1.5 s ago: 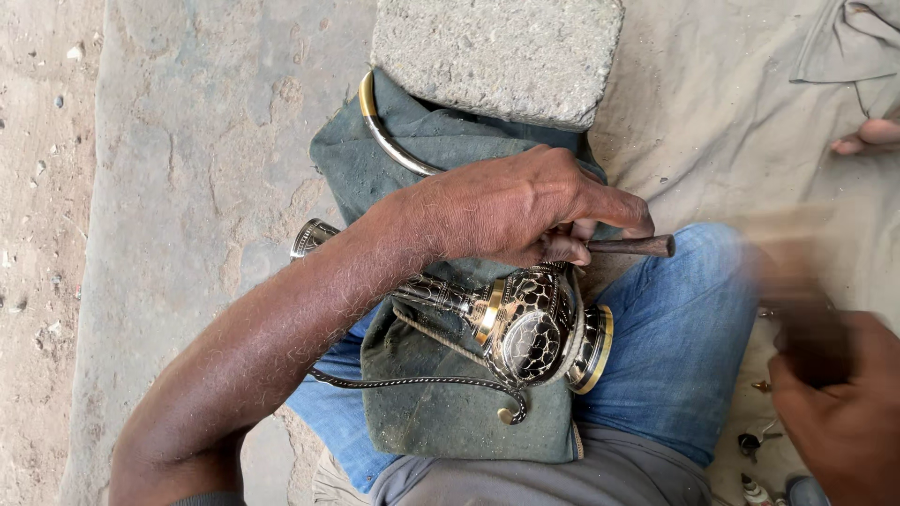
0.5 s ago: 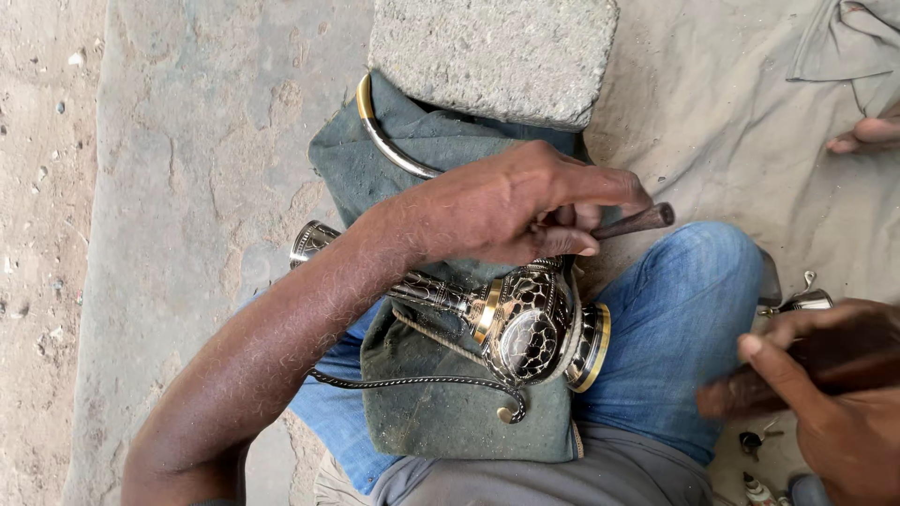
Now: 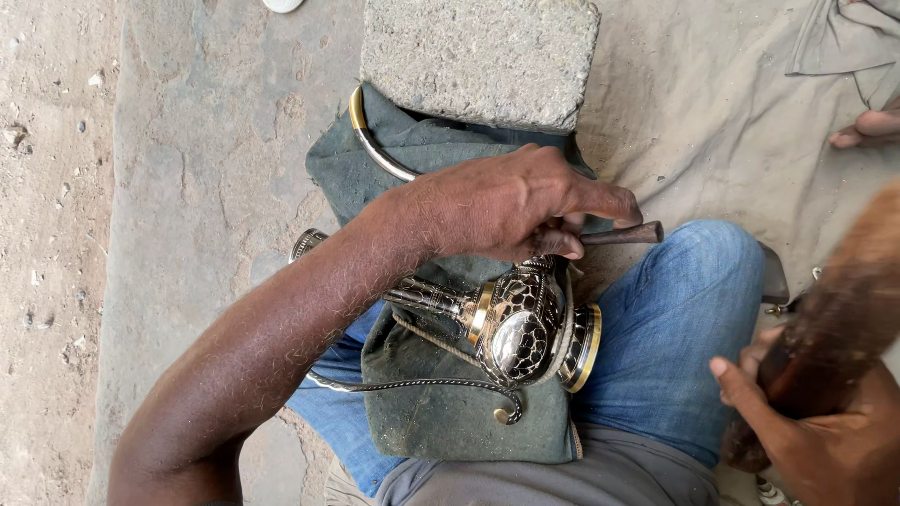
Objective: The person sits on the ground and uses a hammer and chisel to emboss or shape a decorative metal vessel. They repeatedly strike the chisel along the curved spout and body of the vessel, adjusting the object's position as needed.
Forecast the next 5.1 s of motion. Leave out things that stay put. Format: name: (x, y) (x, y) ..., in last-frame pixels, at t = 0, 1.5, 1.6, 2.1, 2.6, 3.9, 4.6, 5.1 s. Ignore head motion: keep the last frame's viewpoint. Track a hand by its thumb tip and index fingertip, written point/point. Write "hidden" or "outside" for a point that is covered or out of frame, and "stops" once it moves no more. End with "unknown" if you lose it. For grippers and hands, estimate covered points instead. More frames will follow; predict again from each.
dark wooden mallet stick: (830, 323) (789, 316) (846, 324) (754, 299) (819, 279) (751, 300) (878, 332) (804, 148)
small steel chisel: (607, 236) (611, 231) (612, 227) (610, 227) (610, 221) (615, 226) (532, 161) (548, 171)
left hand: (577, 256)/(634, 214) (581, 252)/(630, 213) (591, 253)/(650, 210) (583, 251)/(641, 199) (583, 249)/(646, 197) (585, 249)/(646, 204) (536, 200)/(527, 166) (543, 213)/(558, 147)
right hand: (718, 371)/(751, 358) (730, 368)/(753, 345) (733, 363)/(762, 354) (721, 367)/(752, 352) (735, 360)/(764, 332) (729, 378)/(761, 355) (774, 338)/(790, 301) (842, 194)/(852, 179)

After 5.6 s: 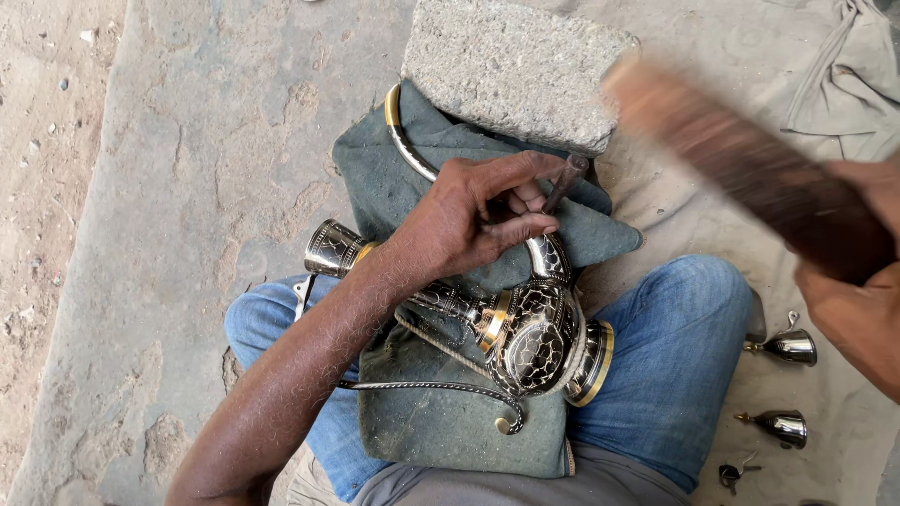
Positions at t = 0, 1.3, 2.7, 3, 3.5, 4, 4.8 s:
dark wooden mallet stick: (766, 176) (896, 215) (673, 143) (695, 145) (712, 181) (807, 172) (707, 273)
small steel chisel: (560, 188) (543, 189) (534, 172) (536, 173) (537, 187) (571, 182) (568, 203)
left hand: (554, 233)/(570, 167) (544, 223)/(555, 169) (536, 211)/(532, 148) (537, 214)/(533, 151) (541, 221)/(548, 171) (558, 216)/(586, 161) (549, 227)/(588, 180)
right hand: (798, 245)/(804, 244) (835, 258)/(849, 226) (781, 190)/(762, 143) (802, 209)/(806, 169) (802, 233)/(803, 194) (743, 293)/(787, 265) (715, 336)/(743, 322)

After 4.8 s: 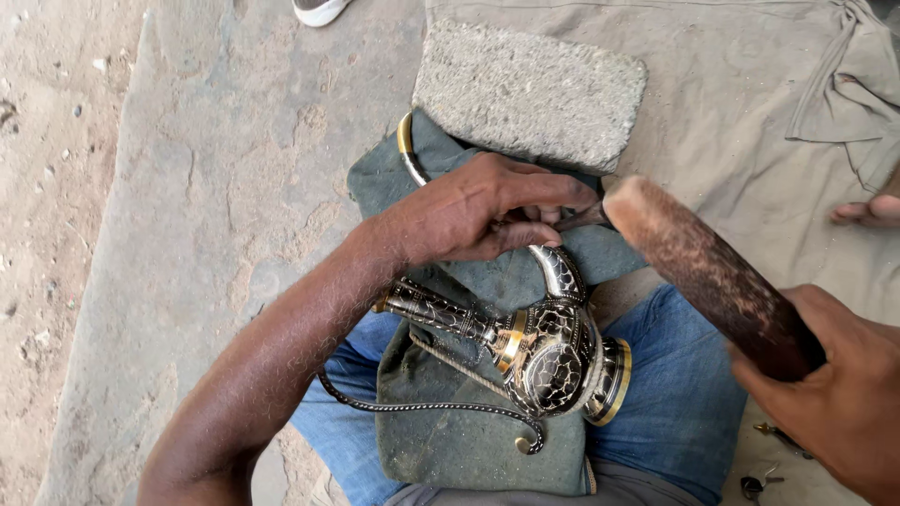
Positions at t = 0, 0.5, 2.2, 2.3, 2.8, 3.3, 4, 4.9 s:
dark wooden mallet stick: (720, 281) (832, 206) (731, 282) (768, 287) (824, 305) (765, 192) (811, 175) (708, 243)
small steel chisel: (579, 218) (576, 197) (568, 154) (557, 156) (567, 190) (566, 193) (560, 193) (554, 207)
left hand: (561, 242)/(598, 194) (558, 232)/(583, 181) (560, 199)/(564, 158) (551, 202)/(556, 158) (556, 226)/(586, 164) (548, 229)/(577, 172) (545, 227)/(577, 168) (535, 232)/(570, 190)
right hand: (731, 344)/(759, 330) (734, 299)/(764, 300) (691, 313)/(715, 299) (711, 323)/(737, 309) (753, 304)/(771, 293) (774, 282)/(786, 272) (750, 286)/(754, 278) (716, 299)/(737, 294)

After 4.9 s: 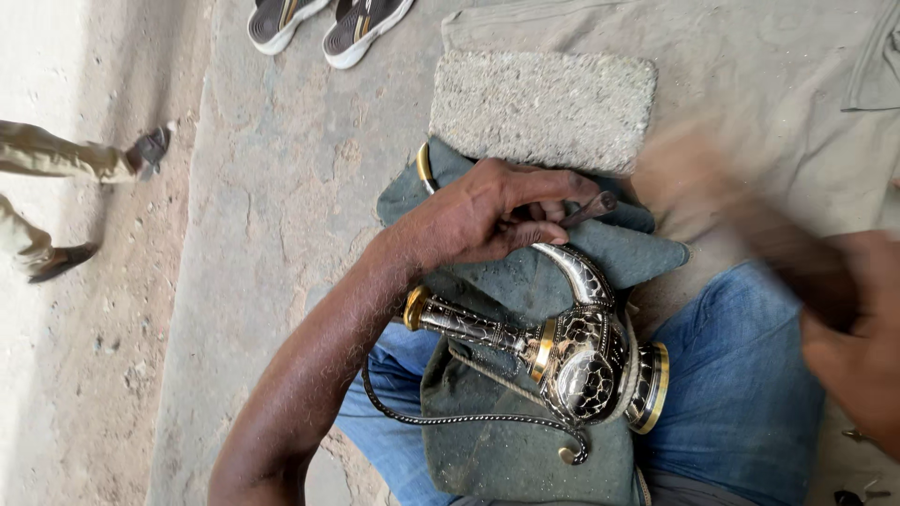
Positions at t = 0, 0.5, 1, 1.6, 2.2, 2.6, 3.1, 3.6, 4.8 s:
dark wooden mallet stick: (766, 232) (727, 248) (746, 243) (794, 338) outside (805, 238) (831, 213) (841, 207) (895, 198)
small steel chisel: (582, 212) (572, 223) (581, 227) (585, 220) (595, 212) (595, 227) (611, 224) stops
left hand: (566, 239)/(598, 193) (562, 243)/(598, 202) (568, 242)/(611, 206) (582, 258)/(589, 215) (596, 252)/(598, 189) (599, 261)/(606, 193) (607, 263)/(621, 198) stops
right hand: (783, 293)/(807, 285) (784, 297)/(800, 288) (767, 302)/(787, 287) (757, 373)/(764, 353) (835, 314)/(861, 319) (830, 274)/(872, 228) (852, 297)/(871, 263) (876, 245)/outside (897, 335)/outside

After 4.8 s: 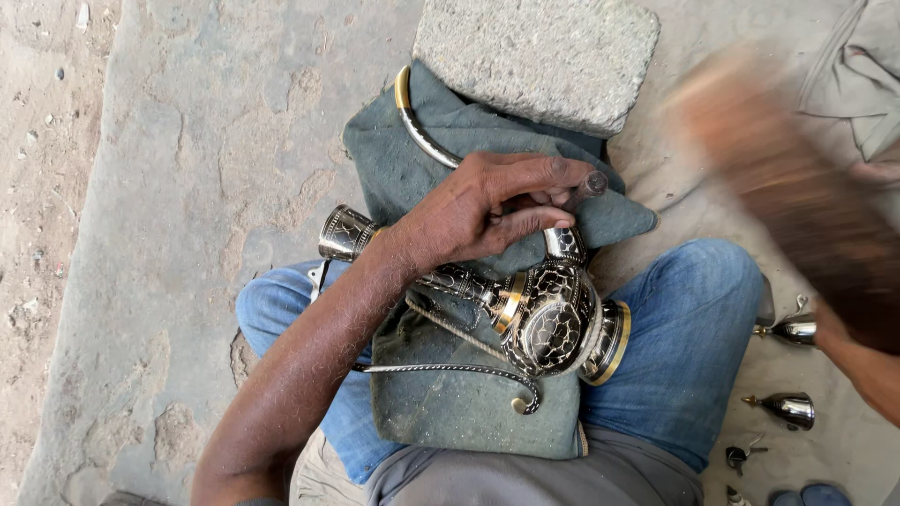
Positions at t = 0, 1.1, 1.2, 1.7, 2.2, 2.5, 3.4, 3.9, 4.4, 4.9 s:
dark wooden mallet stick: (809, 204) (839, 168) (800, 215) (777, 244) (763, 251) (759, 261) (851, 225) (782, 268) (896, 385) (891, 393)
small steel chisel: (581, 194) (584, 194) (585, 197) (582, 199) (582, 203) (579, 208) (606, 206) (609, 210) (613, 208) (582, 192)
left hand: (567, 223)/(592, 168) (575, 233)/(595, 171) (576, 234)/(596, 173) (577, 234)/(597, 171) (578, 233)/(602, 172) (574, 232)/(596, 177) (585, 243)/(614, 178) (588, 244)/(621, 183) (589, 243)/(622, 183) (576, 234)/(590, 174)
right hand: (790, 322)/(795, 297) (796, 279)/(811, 260) (799, 287)/(814, 269) (804, 307)/(822, 291) (807, 314)/(826, 302) (806, 319)/(827, 312) (814, 353)/(822, 323) (800, 342)/(817, 317) (804, 299)/(818, 289) (845, 310)/(887, 281)

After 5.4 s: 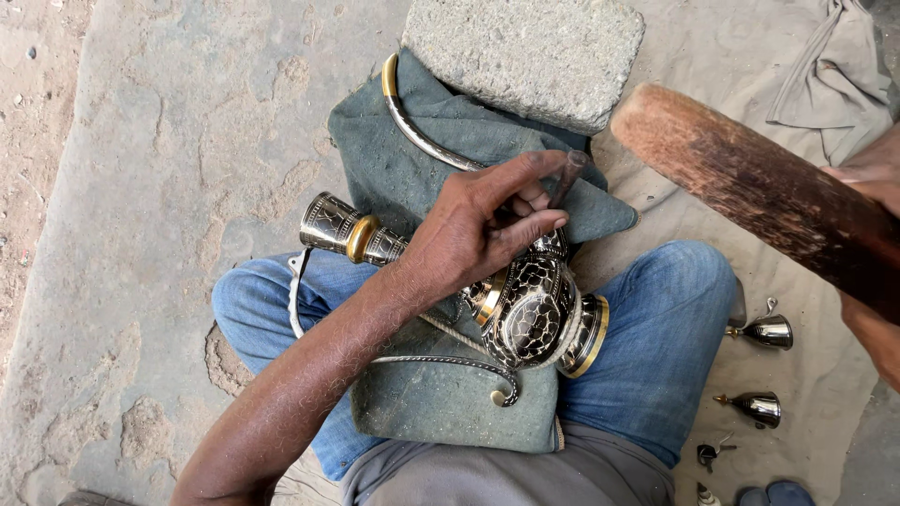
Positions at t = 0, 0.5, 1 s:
dark wooden mallet stick: (780, 204) (850, 125) (858, 105)
right hand: (794, 279)/(827, 263) (785, 267)/(816, 238) (779, 263)/(804, 217)

